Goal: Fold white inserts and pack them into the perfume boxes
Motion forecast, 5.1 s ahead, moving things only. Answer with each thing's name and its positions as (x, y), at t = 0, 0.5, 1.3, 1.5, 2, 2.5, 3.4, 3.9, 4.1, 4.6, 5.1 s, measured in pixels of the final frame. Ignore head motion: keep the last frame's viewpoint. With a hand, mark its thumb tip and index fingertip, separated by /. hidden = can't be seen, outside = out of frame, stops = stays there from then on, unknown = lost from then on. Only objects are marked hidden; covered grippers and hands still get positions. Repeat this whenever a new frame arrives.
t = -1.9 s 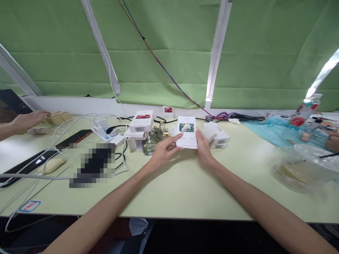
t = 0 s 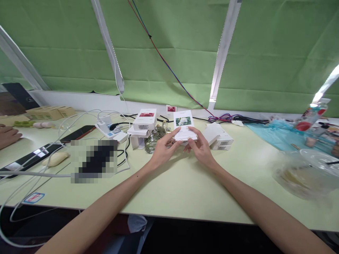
right hand: (188, 138)/(188, 128) (188, 138)/(188, 127) (188, 138)/(187, 129) (188, 138)/(188, 129) (188, 138)/(187, 129) (189, 137)/(187, 128) (189, 136)/(187, 130) (191, 136)/(187, 131) (193, 135)/(187, 130) (196, 133)/(192, 124) (198, 131)/(195, 125)

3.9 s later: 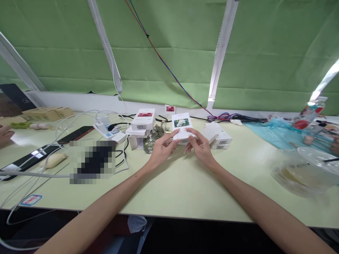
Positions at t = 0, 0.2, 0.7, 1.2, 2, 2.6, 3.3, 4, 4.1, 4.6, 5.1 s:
white perfume box with green floral picture: (183, 128) (183, 128) (182, 127) (184, 125) (190, 132) (186, 143) (185, 147) (187, 149) (187, 149) (186, 150) (183, 150)
left hand: (179, 140)/(179, 130) (179, 139)/(179, 131) (179, 139)/(179, 130) (181, 141)/(182, 132) (183, 144)/(187, 142) (178, 138)/(178, 144) (177, 140)/(177, 136) (176, 144)/(178, 145) (176, 144)/(178, 145) (172, 138)/(177, 147) (178, 141)/(178, 141)
right hand: (189, 135)/(185, 130) (191, 134)/(185, 130) (194, 133)/(190, 123) (197, 130)/(194, 125) (195, 131)/(197, 125) (192, 133)/(193, 129) (185, 140)/(188, 135) (202, 134)/(195, 138) (204, 133)/(196, 139) (194, 137)/(195, 143) (187, 141)/(193, 145)

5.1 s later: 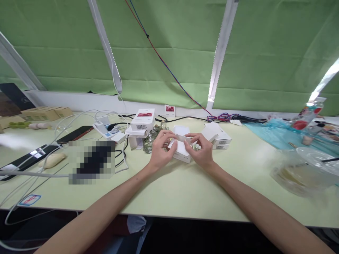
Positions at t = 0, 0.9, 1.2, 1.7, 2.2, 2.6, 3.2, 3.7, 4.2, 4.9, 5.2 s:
white cardboard insert: (209, 133) (209, 133) (209, 133) (209, 133) (206, 135) (205, 135) (201, 135) stops
left hand: (177, 141)/(177, 140) (174, 134)/(174, 131) (180, 140)/(175, 131) (183, 143)/(177, 131) (184, 145)/(178, 131) stops
right hand: (186, 141)/(192, 145) (181, 148)/(180, 135) (180, 148)/(182, 133) (179, 151)/(183, 133) (212, 124)/(218, 118) (209, 127)/(216, 125) (203, 132)/(207, 124) (204, 132)/(206, 123) (204, 132)/(205, 122) (206, 130)/(203, 127) (209, 130)/(206, 129)

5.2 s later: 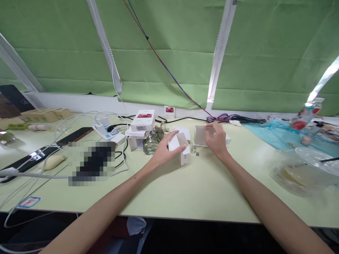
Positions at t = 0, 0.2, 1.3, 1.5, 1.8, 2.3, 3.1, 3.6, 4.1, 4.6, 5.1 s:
white perfume box with green floral picture: (183, 150) (183, 150) (183, 150) (184, 150) (184, 150) (183, 150) (184, 151) (185, 152) (182, 154) (179, 156) (179, 157)
white cardboard insert: (202, 136) (201, 137) (199, 137) (199, 137) (199, 137) (200, 133) (202, 123) (198, 126) (198, 128) (195, 131) (194, 133)
left hand: (185, 146)/(180, 132) (185, 146)/(180, 132) (185, 146)/(180, 132) (185, 146)/(180, 132) (186, 145)/(180, 132) (186, 146)/(180, 132) (187, 149)/(180, 132) (188, 152)/(182, 132) stops
right hand: (208, 131)/(205, 129) (209, 130)/(206, 129) (191, 137)/(202, 129) (191, 136)/(202, 129) (192, 136)/(202, 129) (195, 133)/(206, 125) (199, 129)/(218, 111) (195, 137)/(218, 108) (199, 138)/(218, 109) (198, 142)/(215, 112) (197, 143)/(212, 113)

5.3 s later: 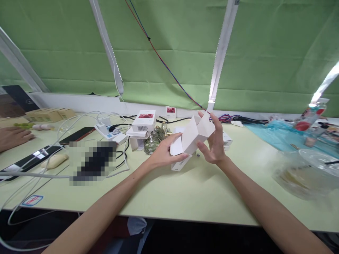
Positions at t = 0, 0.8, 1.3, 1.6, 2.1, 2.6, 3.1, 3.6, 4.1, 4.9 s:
right hand: (197, 144)/(212, 115) (198, 144)/(209, 117) (199, 143)/(209, 117) (198, 143)/(209, 116) (192, 143)/(207, 117) (191, 142)/(204, 117) (192, 141)/(202, 122) (192, 141)/(201, 123) (191, 141)/(198, 123) (189, 142)/(196, 124)

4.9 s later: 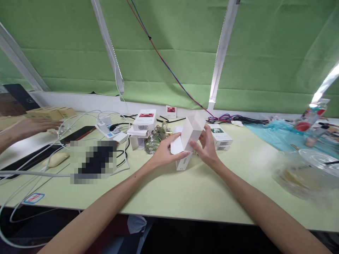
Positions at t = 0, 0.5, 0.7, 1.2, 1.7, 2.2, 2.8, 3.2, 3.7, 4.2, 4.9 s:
white cardboard insert: (192, 131) (192, 132) (194, 134) (194, 135) (193, 136) (192, 137) (192, 139) (191, 139) stops
left hand: (189, 153)/(185, 134) (189, 153)/(186, 134) (190, 155)/(186, 134) (189, 155)/(186, 135) (189, 155)/(187, 135) (189, 155)/(186, 135) (189, 155)/(186, 135) (189, 156)/(183, 131) (188, 155)/(181, 125) (188, 154)/(183, 126) (188, 155)/(185, 129)
right hand: (189, 142)/(197, 124) (191, 140)/(205, 115) (192, 140)/(207, 113) (192, 141)/(204, 117) (191, 143)/(202, 119) (189, 144)/(202, 122) (188, 145)/(201, 126) (187, 146)/(200, 128) (186, 147)/(198, 129) (185, 147)/(197, 129) (185, 148)/(196, 131)

